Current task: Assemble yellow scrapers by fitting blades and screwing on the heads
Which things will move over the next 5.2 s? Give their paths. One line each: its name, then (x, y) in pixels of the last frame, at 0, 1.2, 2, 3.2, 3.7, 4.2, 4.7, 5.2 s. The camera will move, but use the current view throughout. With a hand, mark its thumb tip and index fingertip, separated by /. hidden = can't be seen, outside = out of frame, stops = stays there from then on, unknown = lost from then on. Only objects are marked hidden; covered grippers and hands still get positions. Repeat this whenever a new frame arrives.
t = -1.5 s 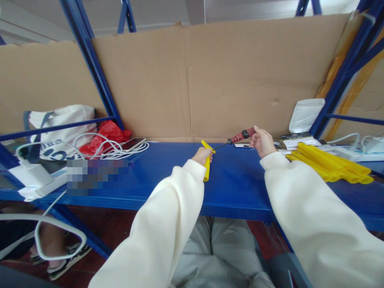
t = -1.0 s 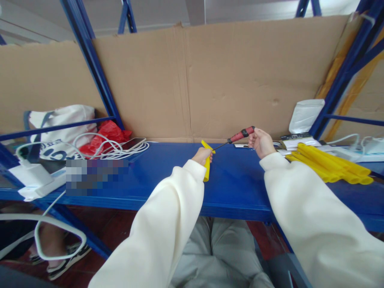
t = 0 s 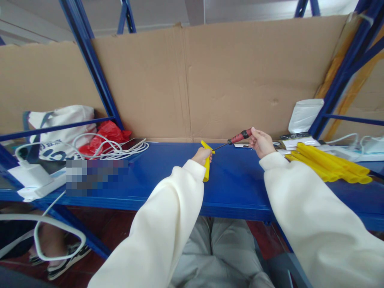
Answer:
yellow T-shaped scraper: (208, 160) (208, 160) (208, 160) (208, 159) (209, 160) (209, 160) (212, 160) (216, 160)
red and black screwdriver: (236, 138) (238, 139) (240, 139) (218, 158) (225, 157) stops
left hand: (213, 152)/(214, 151) (214, 151)/(214, 150) (214, 151)/(215, 150) (214, 149)/(214, 149) (213, 150)/(214, 148) (215, 150)/(216, 149) (218, 153)/(220, 147) (222, 157)/(224, 147)
right hand: (248, 125)/(254, 133) (247, 127)/(252, 133) (250, 125)/(258, 133) (227, 161)/(228, 159) (253, 153)/(249, 148) (252, 152)/(248, 152) (252, 153)/(249, 155) (243, 153)/(242, 156)

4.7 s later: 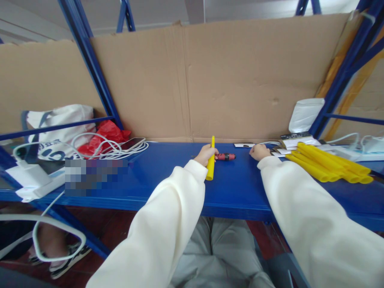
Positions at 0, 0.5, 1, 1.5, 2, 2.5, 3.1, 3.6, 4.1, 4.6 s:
yellow T-shaped scraper: (212, 159) (216, 159) (219, 159) (219, 158) (217, 157) (220, 150) (224, 152) stops
left hand: (218, 152)/(220, 147) (222, 157)/(224, 146) (225, 156)/(229, 147) (225, 156)/(228, 146) (223, 153)/(227, 144) (218, 159)/(227, 148) stops
right hand: (252, 152)/(249, 155) (243, 153)/(242, 155) (230, 147)/(231, 150) (228, 148)/(231, 147) (230, 146)/(230, 148) (229, 146)/(229, 149) (255, 148)/(251, 142) (252, 151)/(249, 149) stops

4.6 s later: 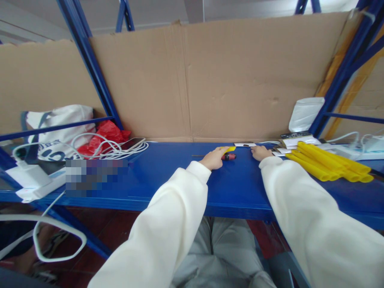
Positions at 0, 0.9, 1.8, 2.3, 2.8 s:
left hand: (219, 160)/(229, 148) (218, 160)/(230, 148) (229, 156)/(229, 143) (232, 158)/(232, 144) (231, 155)/(230, 141)
right hand: (252, 150)/(249, 150) (253, 152)/(250, 154) (233, 144)/(235, 143) (231, 144)/(234, 143) (231, 142)/(233, 140)

